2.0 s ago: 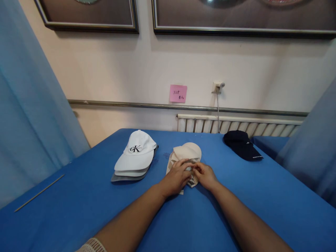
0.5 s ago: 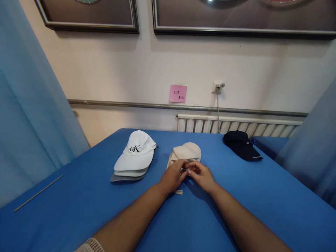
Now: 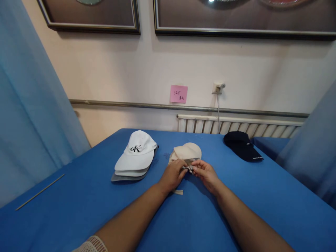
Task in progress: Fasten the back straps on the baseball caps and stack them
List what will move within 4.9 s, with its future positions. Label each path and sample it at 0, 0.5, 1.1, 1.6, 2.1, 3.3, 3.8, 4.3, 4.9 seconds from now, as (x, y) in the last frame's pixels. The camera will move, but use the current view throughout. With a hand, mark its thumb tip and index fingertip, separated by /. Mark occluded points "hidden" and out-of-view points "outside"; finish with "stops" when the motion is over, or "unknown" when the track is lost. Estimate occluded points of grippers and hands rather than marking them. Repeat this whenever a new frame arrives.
left hand: (187, 171)/(187, 170) (184, 169)/(186, 169) (184, 171)/(186, 172) (185, 172)/(188, 171) (182, 170)/(185, 167) (178, 196)/(179, 190) (182, 169)/(182, 171) (183, 168)/(185, 170) (184, 170)/(185, 170)
right hand: (193, 168)/(193, 165) (187, 176)/(186, 173) (187, 179)/(185, 176) (188, 173)/(187, 169) stops

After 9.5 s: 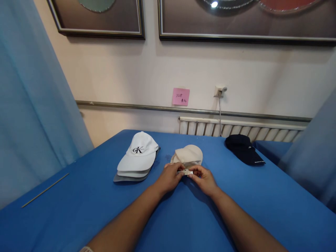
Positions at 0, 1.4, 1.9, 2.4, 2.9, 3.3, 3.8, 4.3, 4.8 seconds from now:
left hand: (185, 174)/(186, 173) (189, 178)/(188, 174) (189, 178)/(186, 176) (187, 177)/(186, 174) (187, 177)/(185, 175) (187, 177)/(185, 174) (187, 173)/(185, 172) (190, 174)/(190, 172) (191, 176)/(192, 173)
right hand: (188, 175)/(188, 172) (191, 171)/(191, 171) (191, 171)/(194, 175) (193, 170)/(196, 174) (193, 170)/(195, 174) (197, 164)/(198, 171) (192, 174)/(192, 173) (194, 173)/(195, 172) (191, 171)/(194, 176)

